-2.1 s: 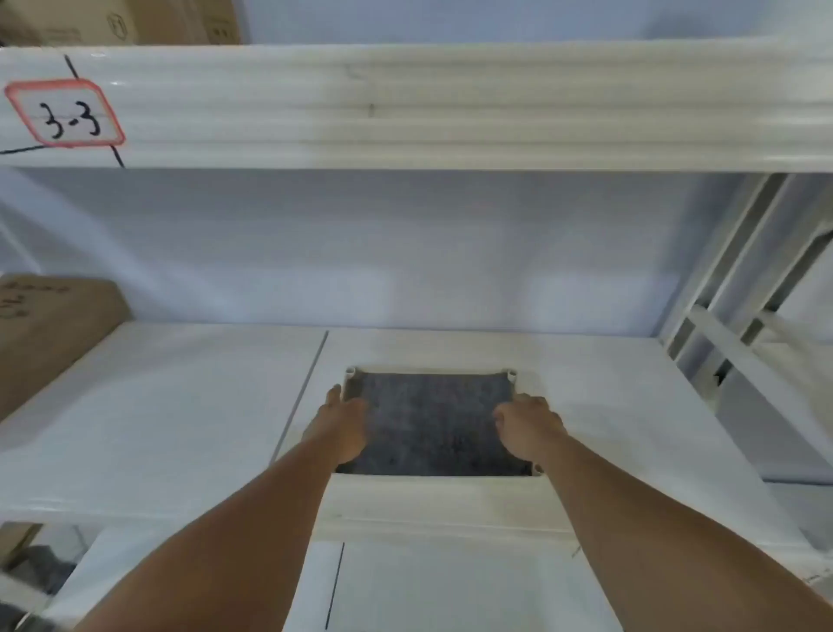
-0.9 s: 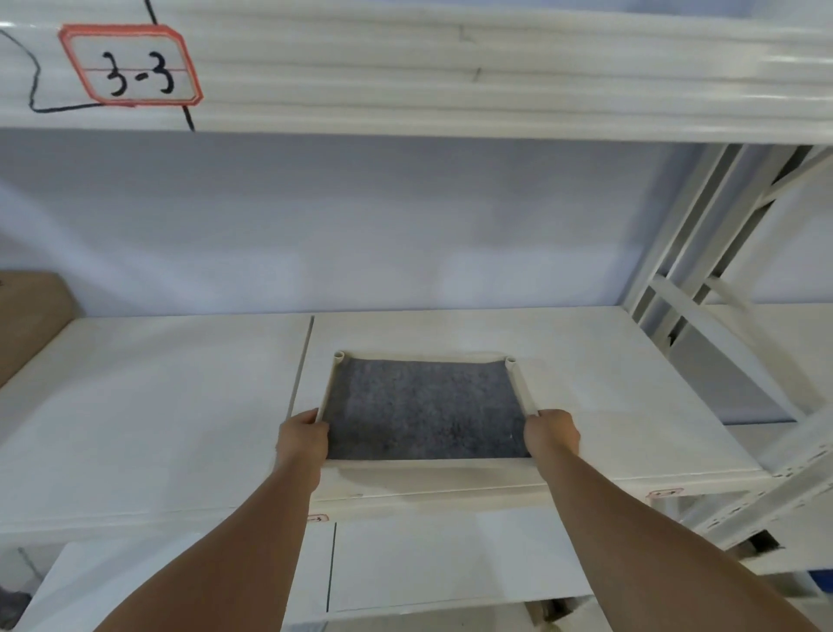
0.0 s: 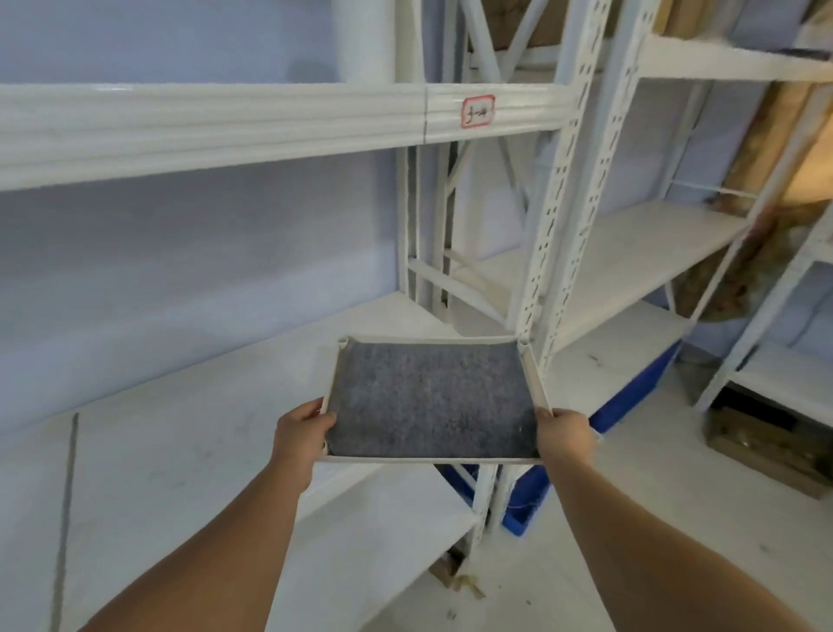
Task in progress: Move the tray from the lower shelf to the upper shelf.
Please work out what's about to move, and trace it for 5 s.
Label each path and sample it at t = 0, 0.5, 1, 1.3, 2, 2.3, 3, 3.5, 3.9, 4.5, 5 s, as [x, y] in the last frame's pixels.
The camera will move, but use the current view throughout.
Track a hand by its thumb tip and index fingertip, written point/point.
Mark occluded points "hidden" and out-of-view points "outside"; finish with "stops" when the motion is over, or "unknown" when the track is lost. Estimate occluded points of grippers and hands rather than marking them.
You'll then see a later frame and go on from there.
white tray with grey liner: [433, 400] [753, 443] outside outside outside outside outside outside outside outside outside
left hand: [332, 416]/[329, 401] [615, 398]/[597, 406] outside outside outside outside outside outside outside outside outside
right hand: [543, 408]/[533, 423] outside outside outside outside outside outside outside outside outside outside

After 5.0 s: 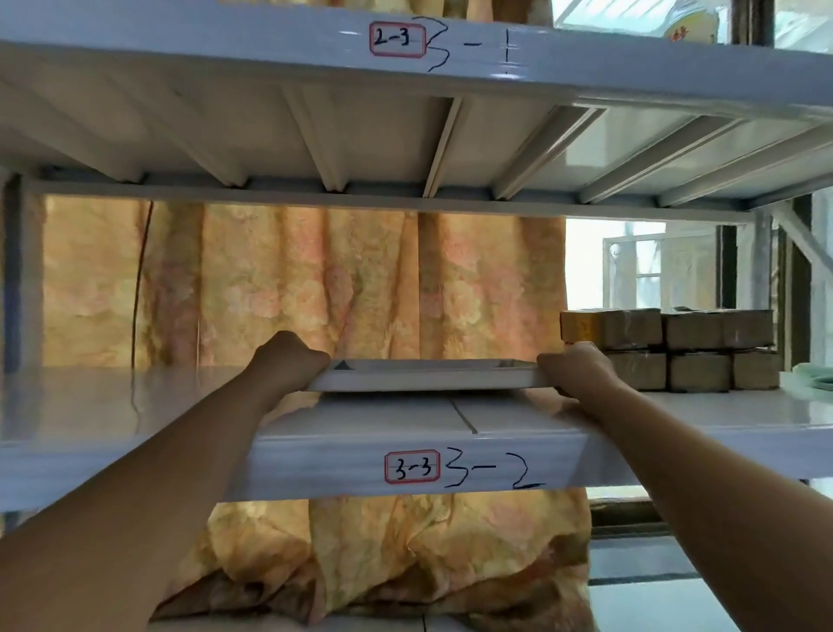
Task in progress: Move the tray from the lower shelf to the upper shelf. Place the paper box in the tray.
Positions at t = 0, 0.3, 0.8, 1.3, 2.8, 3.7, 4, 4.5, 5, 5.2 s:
white tray with grey liner: [429, 375] [432, 380] [448, 385] [470, 385] [463, 387] stops
small brown cardboard box: [612, 327] [612, 327] [612, 327] [612, 327] [619, 329] [520, 322] [489, 326] [422, 327] [366, 353] [364, 362]
small brown cardboard box: [694, 328] [694, 328] [694, 328] [694, 328] [676, 330] [654, 327] [637, 294] [535, 295] [459, 327] [449, 333]
left hand: [319, 363]/[304, 366] [319, 372]/[306, 376] [336, 375]/[316, 389] [364, 369]/[358, 384] [659, 298]/[622, 306] [568, 283]/[527, 292] [536, 287]/[491, 290] [473, 291]/[433, 301] [405, 321]/[375, 334] [405, 326]/[372, 338]
right hand: [537, 361]/[549, 371] [546, 363]/[554, 371] [541, 372]/[552, 376] [547, 376]/[559, 387] [675, 316]/[677, 323] [645, 325]/[667, 319] [621, 305]/[647, 286] [526, 282]/[549, 285] [447, 313]/[468, 313] [441, 320]/[461, 322]

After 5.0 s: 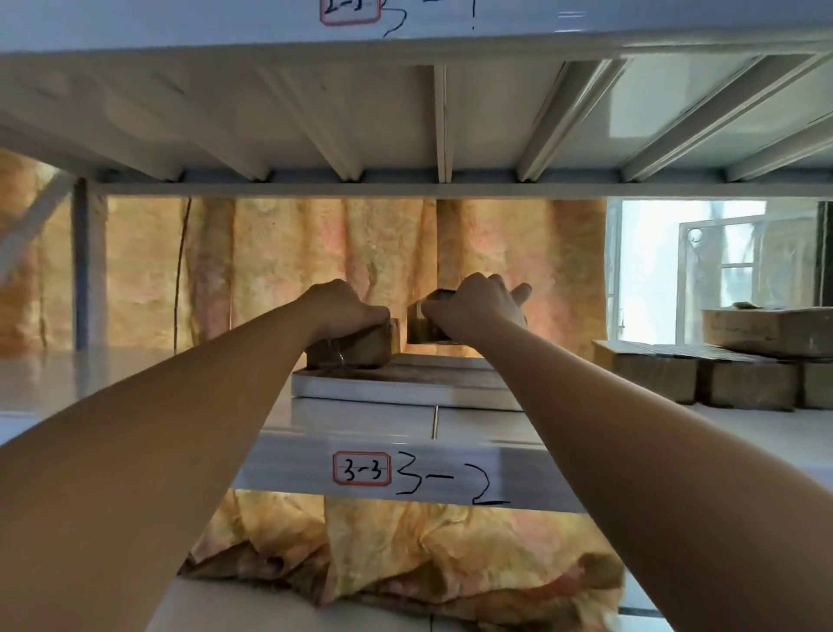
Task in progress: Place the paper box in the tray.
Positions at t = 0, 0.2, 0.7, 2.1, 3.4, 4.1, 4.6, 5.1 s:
small brown cardboard box: [354, 344] [352, 353] [354, 362] [362, 359] [350, 357] stops
small brown cardboard box: [440, 319] [430, 326] [414, 338] [423, 361] stops
small brown cardboard box: [771, 331] [771, 331] [771, 331] [771, 331] [771, 331] [769, 331] [785, 323] [656, 284]
small brown cardboard box: [647, 371] [647, 371] [647, 371] [647, 371] [647, 371] [632, 379] [642, 374] [553, 295]
left hand: [390, 312]/[364, 325] [391, 317]/[360, 329] [388, 330]/[352, 335] [378, 359]/[365, 334] [479, 295]/[475, 279] [683, 329]/[628, 321] [685, 346]/[635, 314] [598, 253]/[547, 241]
right hand: [432, 304]/[459, 305] [425, 312]/[453, 314] [405, 322]/[435, 324] [387, 334]/[415, 352] [506, 297]/[512, 294] [732, 309]/[739, 292] [745, 313]/[766, 309] [636, 267]/[652, 260]

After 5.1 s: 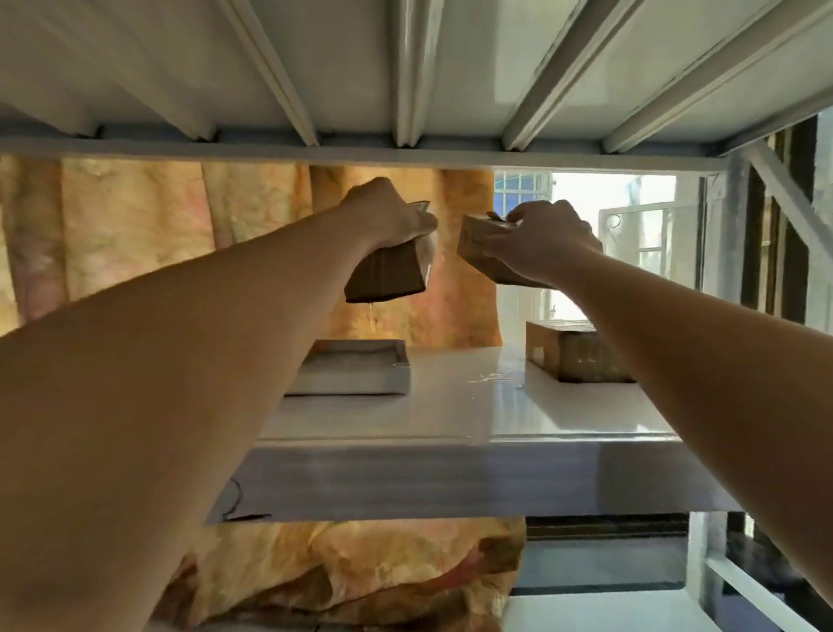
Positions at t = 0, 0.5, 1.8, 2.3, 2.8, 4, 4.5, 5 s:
small brown cardboard box: [501, 250] [195, 304] [242, 337] [280, 340] [311, 344] [335, 345] stops
small brown cardboard box: [393, 265] [186, 266] [190, 300] [204, 305] [207, 308] [208, 298] stops
left hand: [439, 216]/[396, 205] [251, 222]/[225, 219] [222, 271]/[202, 268] [225, 276]/[205, 271] [214, 282]/[196, 276] [192, 218]/[196, 232] [251, 256]/[268, 258] [367, 271]/[387, 264]
right hand: [483, 233]/[509, 227] [299, 283]/[339, 290] [292, 318]/[307, 344] [294, 314]/[322, 325] [292, 317]/[326, 328] [300, 294]/[321, 300] [320, 276]/[325, 296] [446, 289]/[436, 300]

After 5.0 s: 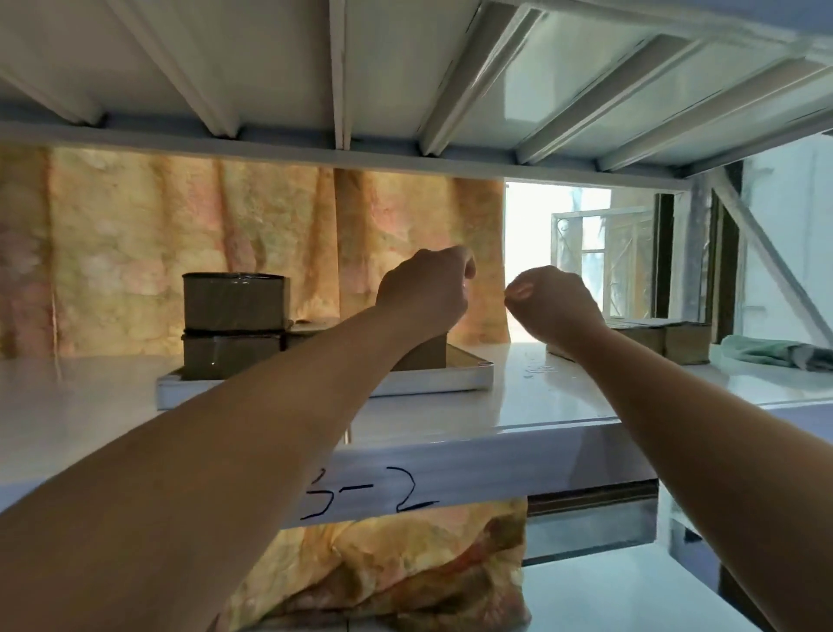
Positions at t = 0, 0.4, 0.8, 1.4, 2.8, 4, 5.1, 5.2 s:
small brown cardboard box: [631, 337] [631, 337] [635, 345] [612, 340] [618, 264] [597, 252] [342, 279] [340, 281]
small brown cardboard box: [686, 341] [686, 341] [679, 345] [672, 337] [660, 288] [640, 279] [433, 279] [431, 281]
left hand: [459, 279]/[471, 272] [582, 285]/[582, 297] [652, 320]/[629, 332] [645, 311]/[583, 286] [629, 270]/[558, 239] [613, 255]/[555, 225] [398, 247]/[358, 250] [398, 244]/[357, 248]
right hand: [516, 293]/[502, 303] [660, 304]/[644, 303] [641, 320]/[651, 326] [634, 312]/[642, 315] [650, 284]/[655, 258] [623, 268]/[634, 242] [389, 242]/[424, 253] [389, 243]/[422, 251]

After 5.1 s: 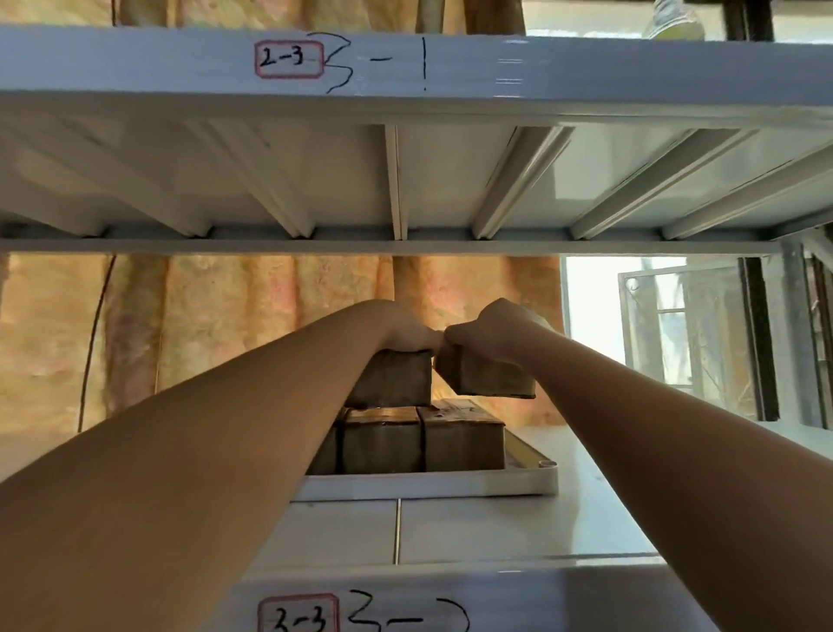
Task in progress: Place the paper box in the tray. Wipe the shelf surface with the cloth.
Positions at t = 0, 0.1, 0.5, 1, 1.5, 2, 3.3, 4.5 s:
small brown cardboard box: [393, 375] [391, 377] [390, 396] [387, 395] [383, 395] [383, 395] [364, 387] hidden
small brown cardboard box: [485, 367] [483, 369] [477, 382] [464, 392] [462, 391] [462, 389] [476, 390] [476, 390]
left hand: [447, 340]/[410, 340] [447, 336]/[409, 338] [444, 357]/[401, 350] [385, 410]/[379, 361] [379, 407]/[387, 362] [378, 402]/[390, 361] [477, 341]/[492, 324] [724, 394]/[728, 391]
right hand: [440, 331]/[476, 340] [440, 332]/[473, 338] [438, 343]/[468, 353] [418, 346]/[451, 354] [414, 347]/[454, 364] [418, 347]/[458, 370] [495, 349]/[500, 344] outside

